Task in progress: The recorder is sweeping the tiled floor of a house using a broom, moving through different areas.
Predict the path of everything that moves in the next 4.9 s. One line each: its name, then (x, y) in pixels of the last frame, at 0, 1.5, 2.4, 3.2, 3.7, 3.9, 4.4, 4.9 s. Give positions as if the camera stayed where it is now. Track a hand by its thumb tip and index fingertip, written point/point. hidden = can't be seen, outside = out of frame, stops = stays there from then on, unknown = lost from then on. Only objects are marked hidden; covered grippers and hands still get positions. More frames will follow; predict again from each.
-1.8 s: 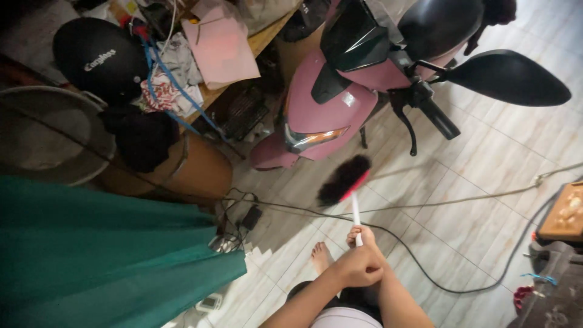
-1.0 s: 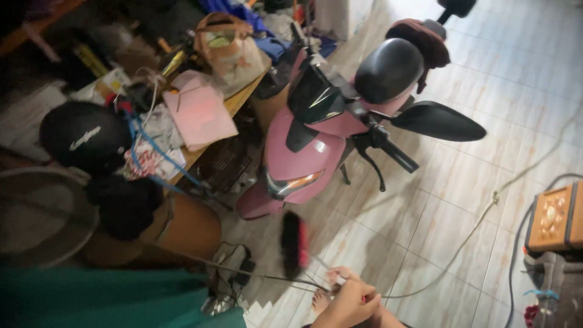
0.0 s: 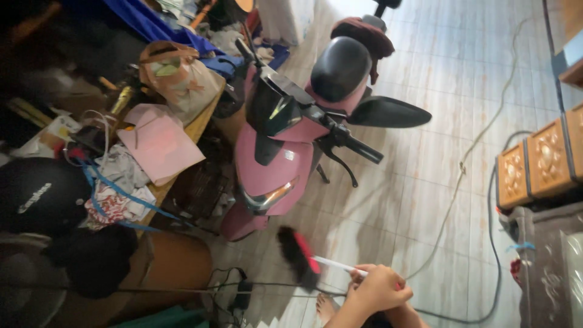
broom with white handle, red head and black bristles: (328, 262) (390, 234) (484, 263) (525, 278) (554, 184) (563, 193) (524, 155) (470, 156)
left hand: (408, 289)/(400, 289) (402, 327)/(392, 326) outside outside outside outside outside outside
right hand: (375, 274)/(356, 269) (372, 262)/(371, 266) (450, 293)/(450, 297) (485, 284)/(489, 291) (517, 224)/(525, 230) (515, 222)/(523, 228) (505, 189)/(513, 193) (476, 182)/(482, 182)

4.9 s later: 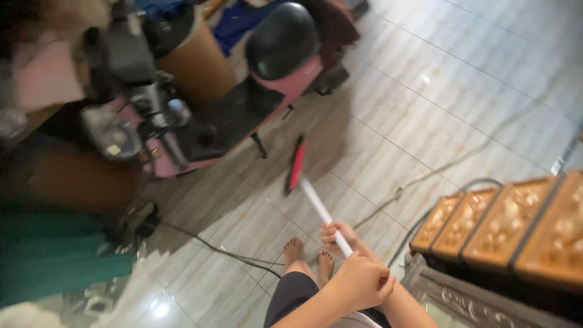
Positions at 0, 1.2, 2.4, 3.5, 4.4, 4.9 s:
broom with white handle, red head and black bristles: (314, 199) (176, 221) (315, 215) (364, 199) (311, 95) (342, 82)
left hand: (393, 280)/(379, 286) (245, 228)/(245, 234) (315, 278)/(306, 272) (388, 248)/(376, 246) (358, 101)/(350, 105) (381, 111)/(378, 115)
right hand: (327, 225)/(332, 227) (217, 226)/(221, 225) (318, 236)/(318, 239) (356, 213)/(359, 216) (317, 112)/(319, 113) (344, 112)/(351, 114)

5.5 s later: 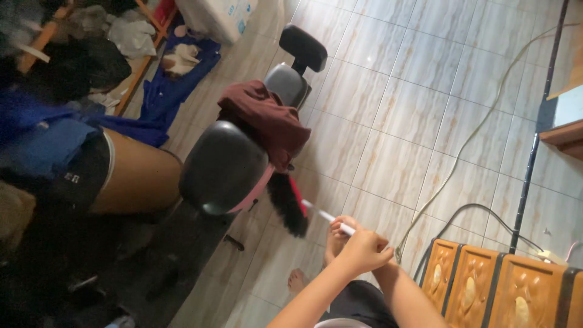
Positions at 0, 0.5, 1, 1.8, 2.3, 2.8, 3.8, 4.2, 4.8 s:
broom with white handle, red head and black bristles: (321, 212) (365, 143) (379, 217) (395, 294) (360, 282) outside outside outside outside
left hand: (390, 249)/(377, 253) (395, 235)/(383, 237) (461, 304)/(444, 290) (341, 323)/(339, 311) outside outside outside outside outside
right hand: (333, 221)/(336, 222) (357, 185)/(360, 186) (383, 243)/(386, 247) (353, 279)/(351, 284) (343, 279)/(342, 287) outside outside outside outside

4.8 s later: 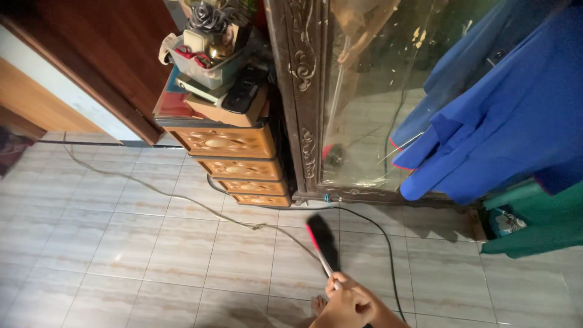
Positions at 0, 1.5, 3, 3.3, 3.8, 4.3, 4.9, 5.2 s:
broom with white handle, red head and black bristles: (323, 261) (314, 250) (376, 307) (314, 289) (367, 278) (336, 284) (286, 299) (287, 322)
left hand: (371, 304)/(357, 309) (380, 289)/(371, 294) outside outside outside (368, 301)/(364, 305) outside outside
right hand: (332, 285)/(330, 292) (325, 268)/(330, 261) (354, 310)/(350, 306) (332, 314)/(328, 300) (371, 296)/(372, 284) (331, 298)/(334, 294) outside outside

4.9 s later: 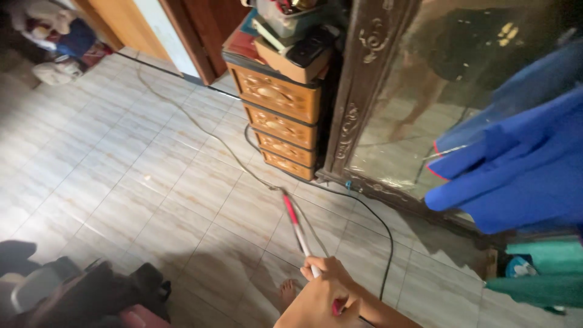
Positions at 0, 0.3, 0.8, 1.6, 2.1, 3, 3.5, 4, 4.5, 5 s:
broom with white handle, red head and black bristles: (300, 235) (291, 256) (298, 229) (357, 245) (357, 238) (394, 257) (353, 239) (380, 236) (359, 239) (406, 251)
left hand: (343, 304)/(332, 305) (311, 275)/(304, 280) (389, 304)/(373, 297) (389, 290)/(376, 287) (394, 291)/(388, 289) (461, 298)/(443, 295) (377, 261)/(370, 262) (421, 286)/(409, 284) (395, 269)/(387, 268) outside/(432, 327)
right hand: (300, 267)/(309, 268) (275, 271)/(285, 271) (327, 266)/(323, 256) (351, 260)/(354, 254) (398, 287)/(398, 282) (387, 270)/(406, 261) (337, 257)/(341, 256) (378, 264)/(375, 245) (368, 272)/(361, 254) (375, 283)/(388, 269)

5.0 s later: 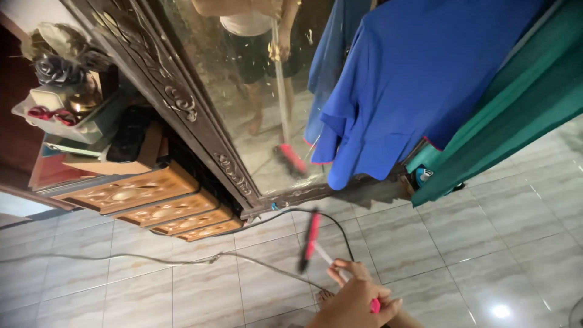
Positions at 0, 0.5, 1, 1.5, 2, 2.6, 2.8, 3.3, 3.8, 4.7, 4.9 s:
broom with white handle, red head and black bristles: (324, 255) (318, 252) (286, 253) (284, 261) (285, 250) (306, 257) (258, 274) (228, 307) outside (328, 274) (292, 270)
left hand: (397, 306)/(377, 309) (343, 258)/(338, 266) (348, 269)/(341, 275) (323, 252)/(320, 257) (354, 254)/(349, 260) (341, 272)/(336, 277) (310, 280)/(305, 282) outside outside (334, 295)/(331, 298) (325, 272)/(323, 279)
right hand: (324, 299)/(325, 279) (315, 276)/(311, 267) (299, 269)/(301, 258) (306, 273)/(306, 266) (312, 267)/(303, 259) (311, 275)/(310, 270) (273, 281)/(273, 274) outside/(253, 327) outside (317, 289)/(314, 289) (294, 285)/(289, 280)

